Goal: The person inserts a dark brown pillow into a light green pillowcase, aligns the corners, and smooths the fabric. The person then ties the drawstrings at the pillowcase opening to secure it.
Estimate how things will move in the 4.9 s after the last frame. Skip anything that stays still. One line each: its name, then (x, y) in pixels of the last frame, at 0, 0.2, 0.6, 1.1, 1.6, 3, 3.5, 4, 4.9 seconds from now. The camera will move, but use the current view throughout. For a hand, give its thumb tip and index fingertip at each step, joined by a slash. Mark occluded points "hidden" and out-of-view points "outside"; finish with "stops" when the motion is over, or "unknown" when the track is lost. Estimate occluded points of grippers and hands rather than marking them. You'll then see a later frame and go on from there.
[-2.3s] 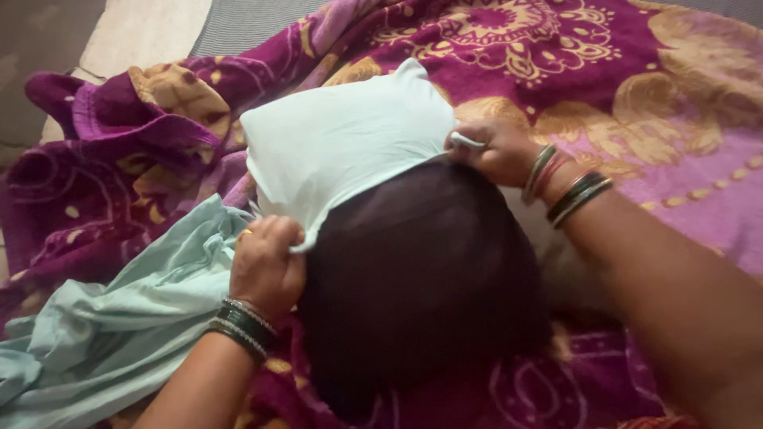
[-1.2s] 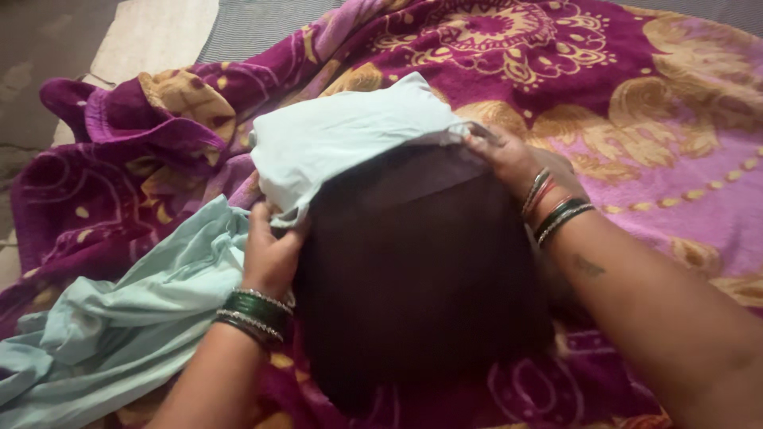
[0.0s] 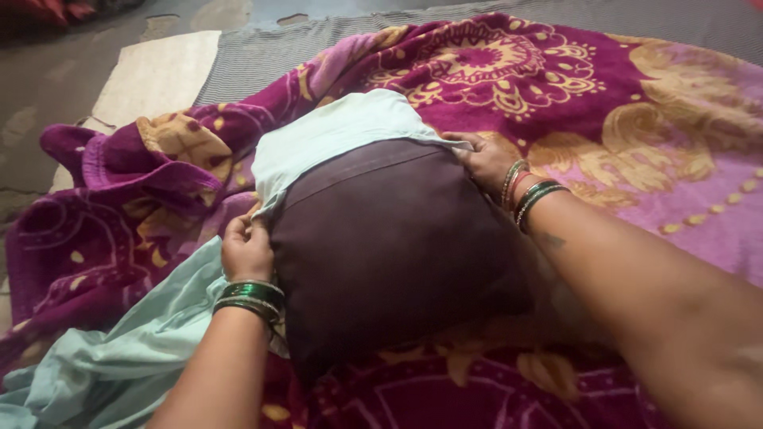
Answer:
dark brown pillow: (391, 248) (393, 250) (396, 253) (396, 253) (408, 259) (409, 246) (403, 263) (379, 288) (381, 294)
light green pillowcase: (340, 131) (340, 134) (338, 127) (327, 157) (328, 147) (255, 134) (337, 148) (306, 148) (303, 152)
left hand: (263, 215)/(261, 216) (252, 211)/(248, 204) (285, 154)/(296, 174) (338, 261)/(324, 287) (269, 242)/(267, 225) (399, 156)/(384, 151) (310, 182)/(295, 169) (268, 221)/(243, 210) (275, 215)/(254, 217)
right hand: (452, 156)/(439, 139) (452, 153)/(449, 150) (435, 129)/(428, 140) (460, 191)/(479, 208) (453, 167)/(436, 153) (459, 193)/(436, 201) (463, 243)/(455, 251) (387, 166)/(390, 154) (383, 178)/(387, 162)

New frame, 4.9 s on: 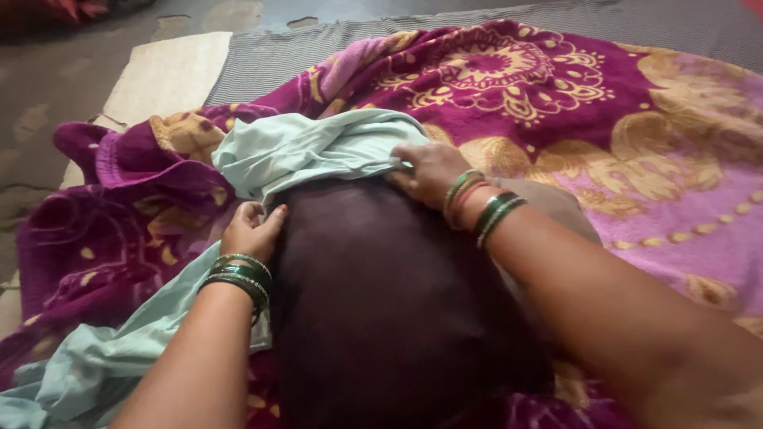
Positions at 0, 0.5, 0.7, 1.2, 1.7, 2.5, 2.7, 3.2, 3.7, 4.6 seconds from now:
dark brown pillow: (387, 292) (378, 303) (378, 304) (383, 311) (399, 304) (378, 307) (378, 292) (387, 300) (400, 292) (429, 292)
light green pillowcase: (312, 148) (317, 150) (312, 146) (307, 166) (321, 157) (317, 170) (318, 164) (323, 175) (314, 175) (362, 161)
left hand: (283, 210)/(262, 211) (248, 197)/(244, 206) (245, 180)/(241, 187) (288, 209)/(273, 199) (282, 195)/(272, 189) (260, 260)/(256, 241) (271, 261)/(265, 238) (278, 294)/(281, 265) (302, 243)/(284, 228) (339, 207)/(331, 202)
right hand: (391, 176)/(396, 160) (373, 180)/(363, 179) (394, 181)/(377, 177) (324, 231)/(334, 170) (301, 273)/(295, 224) (342, 212)/(347, 217) (347, 190)/(347, 191) (308, 220)/(306, 198) (425, 174)/(426, 156) (513, 171)/(503, 177)

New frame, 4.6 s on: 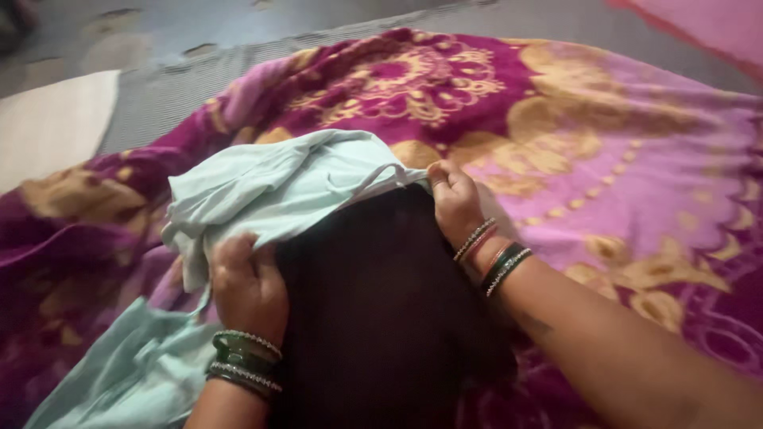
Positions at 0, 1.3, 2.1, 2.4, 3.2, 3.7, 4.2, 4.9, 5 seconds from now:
dark brown pillow: (376, 307) (487, 304) (482, 294) (489, 307) (481, 306) (492, 278) (477, 286) (477, 272) (479, 269)
light green pillowcase: (286, 188) (451, 175) (456, 163) (453, 169) (447, 179) (466, 135) (458, 172) (454, 160) (458, 158)
left hand: (267, 240)/(259, 237) (418, 211)/(413, 204) (417, 207)/(410, 201) (436, 231)/(431, 226) (422, 228)/(385, 215) (412, 191)/(393, 181) (391, 218)/(390, 215) (387, 209)/(399, 211) (394, 204)/(405, 207)
right hand: (436, 174)/(428, 180) (564, 223)/(564, 226) (573, 215)/(567, 222) (567, 232)/(564, 235) (580, 225)/(574, 249) (605, 192)/(598, 196) (586, 236)/(569, 234) (590, 235)/(567, 226) (576, 232)/(551, 225)

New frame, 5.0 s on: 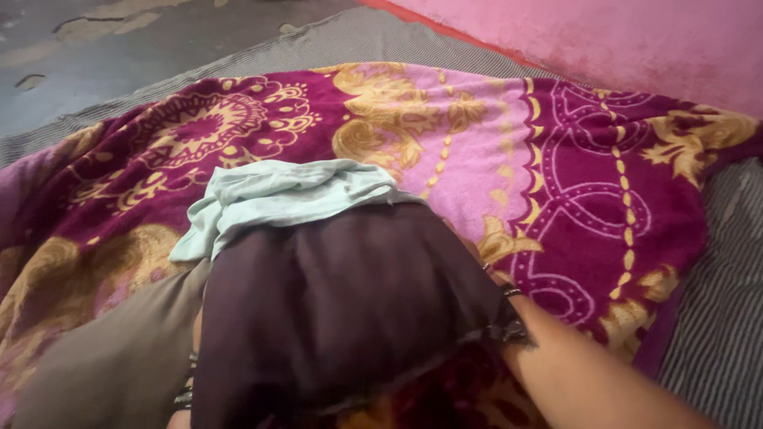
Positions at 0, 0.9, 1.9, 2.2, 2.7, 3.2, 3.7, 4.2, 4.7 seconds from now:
dark brown pillow: (340, 300) (325, 245) (279, 19) outside outside outside outside outside outside
light green pillowcase: (288, 197) (264, 173) (339, 194) (331, 191) (310, 188) (315, 168) (330, 187) (344, 204) (348, 180)
left hand: (228, 263)/(247, 260) (258, 219)/(271, 217) (212, 88)/(219, 63) (151, 23)/outside (84, 27)/(100, 24) outside outside/(1, 2) (9, 6)/(19, 18) (20, 12)/(19, 26)
right hand: (416, 237)/(396, 236) (424, 190)/(404, 187) (453, 61)/(438, 56) (462, 41)/(460, 44) (452, 23)/(446, 35) outside outside outside outside

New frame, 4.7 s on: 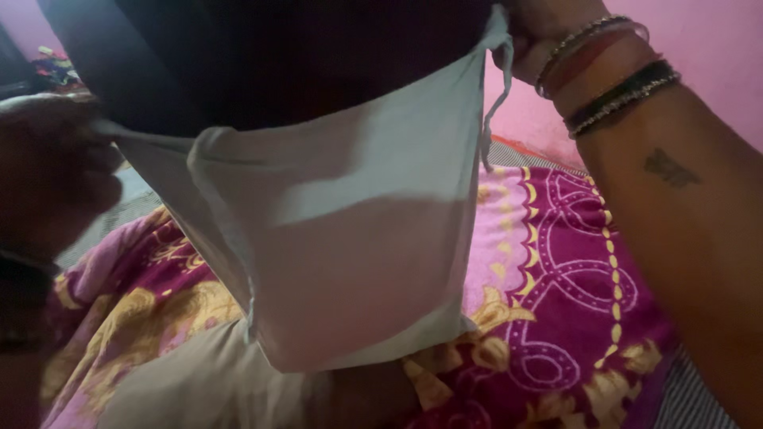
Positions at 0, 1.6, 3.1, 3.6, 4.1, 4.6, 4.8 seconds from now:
light green pillowcase: (340, 232) (292, 194) (265, 368) (233, 382) (215, 388) (233, 362) (249, 318)
left hand: (105, 122)/(103, 132) (98, 138)/(110, 152) (202, 294)/(186, 283) (130, 351)/(76, 370) outside (52, 367)/outside (78, 306)/(4, 324)
right hand: outside outside (371, 350)/(367, 381) (359, 271)/(366, 285) (357, 264)/(360, 253) (364, 232)/(364, 233) (406, 228)/(405, 235)

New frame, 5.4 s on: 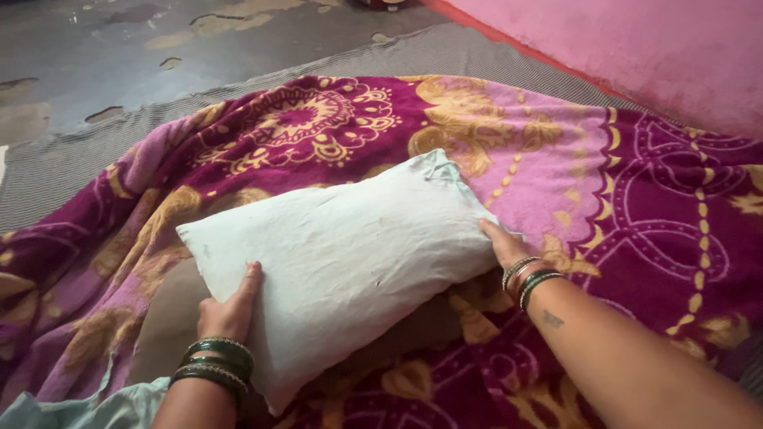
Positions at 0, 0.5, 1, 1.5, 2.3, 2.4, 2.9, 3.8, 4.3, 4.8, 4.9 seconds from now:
light green pillowcase: (340, 260) (333, 261) (332, 254) (299, 272) (295, 271) (294, 270) (296, 271) (299, 271) stops
left hand: (256, 268)/(226, 303) (214, 262)/(174, 266) (218, 264)/(191, 298) (137, 291)/(107, 309) (298, 262)/(260, 231) (298, 261)/(260, 231) (298, 261)/(260, 232) (300, 260)/(261, 230) (267, 257)/(221, 231) (186, 265)/(123, 276) (179, 272)/(123, 292)
right hand: (485, 221)/(494, 233) (491, 242)/(487, 260) (484, 233)/(476, 241) (447, 251)/(440, 253) (446, 225)/(442, 240) (449, 225)/(443, 238) (448, 225)/(445, 237) (492, 199)/(494, 209) (433, 213)/(445, 208) (431, 220)/(444, 231) (431, 223)/(448, 235)

